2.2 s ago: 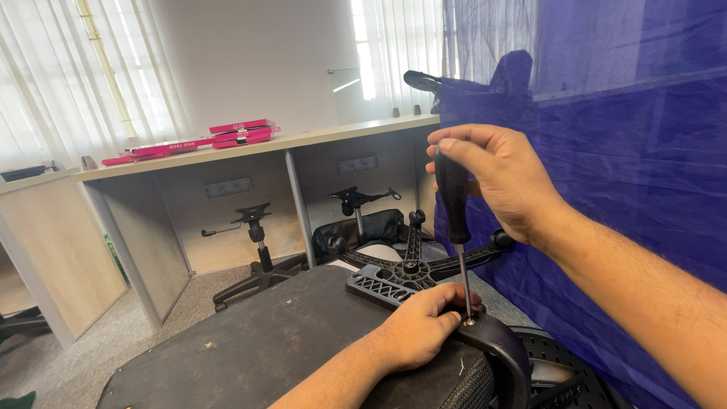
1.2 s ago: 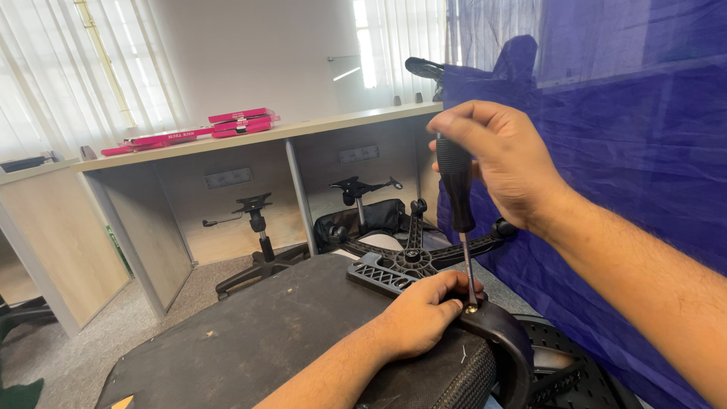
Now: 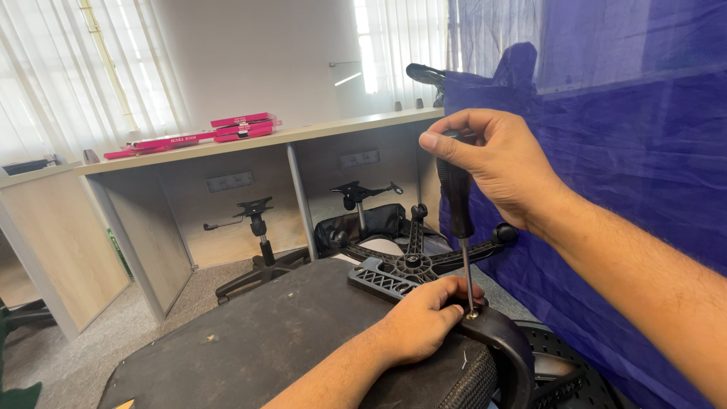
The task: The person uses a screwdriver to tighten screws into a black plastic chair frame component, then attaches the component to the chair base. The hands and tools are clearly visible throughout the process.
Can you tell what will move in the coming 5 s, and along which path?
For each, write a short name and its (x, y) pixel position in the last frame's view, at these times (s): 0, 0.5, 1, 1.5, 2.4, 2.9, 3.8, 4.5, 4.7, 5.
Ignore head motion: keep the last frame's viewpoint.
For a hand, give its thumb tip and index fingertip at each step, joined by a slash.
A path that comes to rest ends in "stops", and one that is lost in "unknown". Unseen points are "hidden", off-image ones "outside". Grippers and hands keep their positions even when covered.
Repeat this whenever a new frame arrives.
left hand: (460, 310)/(480, 298) (459, 309)/(480, 295) (460, 310)/(478, 293) (460, 312)/(472, 311) (462, 309)/(475, 307) (461, 310)/(471, 310) (459, 308)/(475, 302) stops
right hand: (429, 139)/(427, 137) (439, 125)/(429, 140) (433, 134)/(435, 136) (439, 131)/(438, 133) (463, 125)/(445, 125) (471, 120)/(452, 123) (442, 133)/(437, 126) (457, 118)/(441, 127) (437, 129)/(439, 129) (450, 120)/(435, 125)

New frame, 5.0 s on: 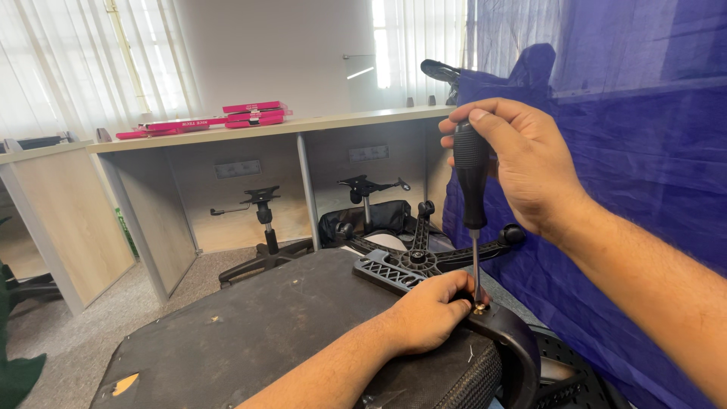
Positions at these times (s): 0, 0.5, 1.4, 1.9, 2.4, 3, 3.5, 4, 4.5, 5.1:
left hand: (468, 307)/(484, 303) (470, 307)/(484, 304) (467, 308)/(483, 305) (467, 307)/(482, 304) (467, 308)/(479, 307) (465, 310)/(482, 305) (478, 315)/(482, 305) (487, 312)/(475, 309) (500, 307)/(479, 306) (487, 310)/(473, 311)
right hand: (472, 114)/(456, 119) (478, 117)/(461, 120) (453, 125)/(446, 122) (448, 131)/(448, 123) (447, 129)/(445, 123) (450, 124)/(440, 123) (455, 119)/(448, 119) (448, 128)/(448, 126) (438, 132)/(447, 132) (441, 133)/(447, 127)

